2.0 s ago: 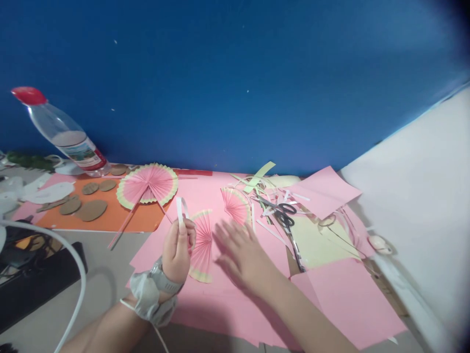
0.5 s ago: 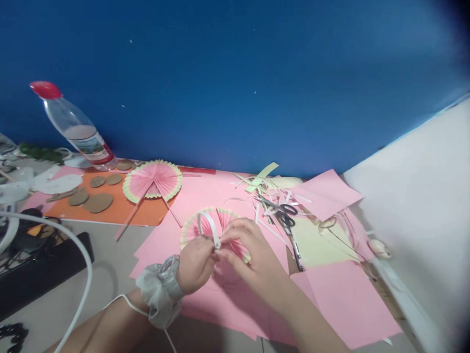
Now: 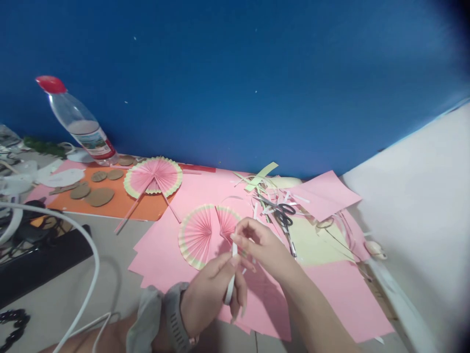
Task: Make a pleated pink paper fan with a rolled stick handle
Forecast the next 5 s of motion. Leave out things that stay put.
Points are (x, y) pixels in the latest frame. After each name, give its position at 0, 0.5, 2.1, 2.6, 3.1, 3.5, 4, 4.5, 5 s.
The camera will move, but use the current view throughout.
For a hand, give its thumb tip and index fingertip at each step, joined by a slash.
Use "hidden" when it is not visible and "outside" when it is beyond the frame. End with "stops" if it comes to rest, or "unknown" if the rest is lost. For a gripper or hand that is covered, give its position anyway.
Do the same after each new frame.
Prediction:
white double-sided tape roll: (232, 285) (215, 276) (226, 241) (227, 241) (229, 243) (227, 253) (230, 240) (219, 210) (210, 204)
left hand: (240, 254)/(250, 266) (225, 249)/(232, 256) (217, 228)/(222, 230) (218, 229)/(223, 228) (221, 234)/(223, 237) (228, 234)/(236, 241) (231, 231)/(240, 236) (229, 221)/(230, 215) (218, 223)/(221, 216)
right hand: (233, 232)/(238, 237) (221, 223)/(225, 224) (210, 203)/(210, 199) (210, 204)/(212, 201) (211, 207)/(214, 209) (223, 197)/(225, 201) (242, 202)/(244, 208) (238, 269)/(233, 273) (293, 218)/(288, 212)

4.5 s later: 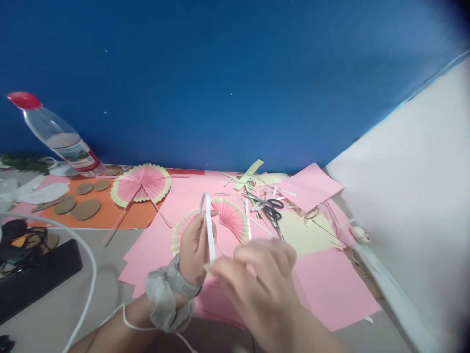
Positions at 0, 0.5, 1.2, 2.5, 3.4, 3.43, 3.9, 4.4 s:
white double-sided tape roll: (205, 211) (197, 205) (201, 209) (213, 215) (225, 230) (225, 230) (230, 223) (231, 219)
black-handled scissors: (266, 205) (266, 205) (288, 212) (252, 236) (256, 238) stops
left hand: (214, 221)/(216, 215) (205, 224)/(208, 217) (209, 229)/(216, 224) (217, 235)/(227, 243) (226, 238)/(227, 261) (226, 238)/(227, 261) (227, 237)/(226, 260) (227, 235)/(226, 257)
right hand: (220, 266)/(215, 270) (280, 212)/(276, 207) (299, 218)/(298, 215) (268, 249)/(264, 229) (271, 247)/(278, 246) (272, 246)/(279, 248) (275, 248)/(284, 259) (274, 248)/(280, 256)

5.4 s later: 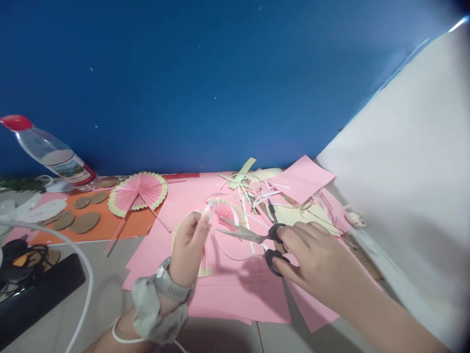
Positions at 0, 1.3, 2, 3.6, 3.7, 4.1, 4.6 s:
white double-sided tape roll: (208, 214) (185, 194) (185, 200) stops
black-handled scissors: (259, 238) (258, 249) (263, 257) hidden hidden (302, 233) (311, 242)
short white tape strip: (228, 224) (228, 237) (218, 245) (226, 244) (226, 244) (232, 240) (252, 255)
left hand: (203, 217)/(205, 232) (202, 198)/(207, 200) (218, 209)/(220, 239) (221, 240)/(214, 255) (221, 241)/(216, 256) (226, 241)/(222, 258) (242, 271)/(249, 268)
right hand: (278, 244)/(278, 244) (273, 252)/(277, 251) (278, 256)/(281, 255) unknown

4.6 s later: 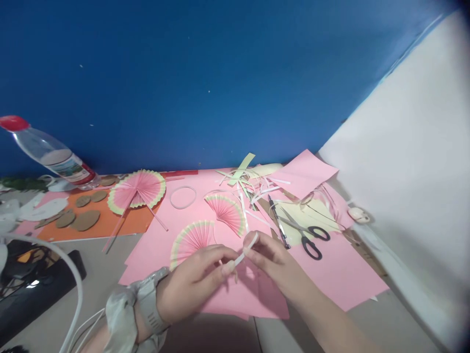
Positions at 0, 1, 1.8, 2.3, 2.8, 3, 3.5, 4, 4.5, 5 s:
larger pleated pink fan segment: (192, 242) (167, 265) (179, 251) (195, 188) (181, 186) (211, 179) (258, 154) (251, 153) (258, 175) (215, 183)
short white tape strip: (246, 251) (194, 244) (203, 205) hidden (243, 150) (293, 119) (306, 128) (319, 138) (271, 132) (244, 147)
left hand: (235, 267)/(244, 263) (179, 253)/(181, 254) (191, 238)/(197, 240) (171, 141)/(185, 153) (179, 152)/(197, 175) (206, 159)/(216, 158) (230, 174)/(235, 167) (235, 179)/(243, 175) (255, 198)/(254, 199) (238, 184)/(233, 183)
right hand: (245, 250)/(247, 257) (197, 237)/(209, 245) (207, 185)/(219, 202) unknown

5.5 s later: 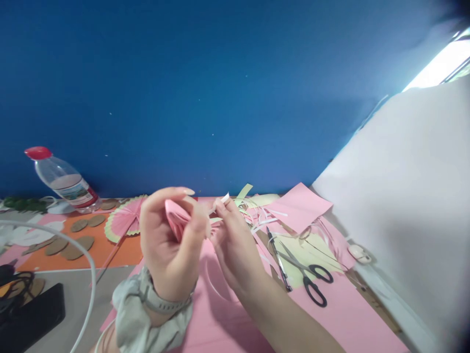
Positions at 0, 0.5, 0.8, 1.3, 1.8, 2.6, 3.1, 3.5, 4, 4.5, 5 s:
larger pleated pink fan segment: (178, 219) (178, 201) (182, 208) (177, 207) (181, 211) (207, 212) (189, 202) (190, 202) (187, 202) (217, 211) (241, 232)
short white tape strip: (222, 201) (238, 218) (215, 222) (204, 276) (209, 302) (230, 282) (237, 259) (226, 281) (212, 255) (318, 276) (254, 243)
left hand: (198, 205)/(188, 194) (179, 180)/(190, 185) (180, 177)/(195, 188) (153, 182)/(188, 192) (172, 189)/(196, 191) (206, 191)/(213, 189) (184, 183)/(197, 190) (185, 184)/(195, 205) (181, 181)/(188, 201) (228, 205)/(245, 204) (251, 236)/(255, 238)
right hand: (217, 200)/(215, 206) (237, 211)/(237, 228) (210, 224)/(208, 233) (204, 270)/(199, 288) (210, 290)/(210, 312) (236, 274)/(241, 283) (240, 261)/(243, 269) (227, 286)/(234, 293) (208, 264)/(216, 271) (308, 272)/(307, 282) (252, 244)/(258, 262)

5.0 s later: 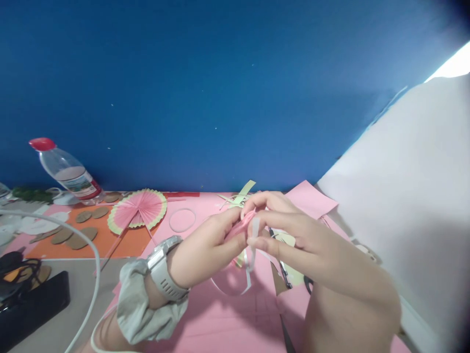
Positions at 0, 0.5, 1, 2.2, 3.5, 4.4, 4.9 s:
larger pleated pink fan segment: (241, 227) (246, 226) (267, 215) (254, 191) (250, 187) stops
short white tape strip: (254, 238) (268, 219) (296, 204) (264, 186) stops
left hand: (251, 231)/(255, 234) (254, 232)/(252, 240) (258, 218)/(265, 240) (247, 211)/(262, 202) (244, 206)/(259, 193) stops
right hand: (252, 239)/(258, 258) (271, 215)/(273, 225) (299, 199)/(299, 210) (251, 188)/(258, 192) stops

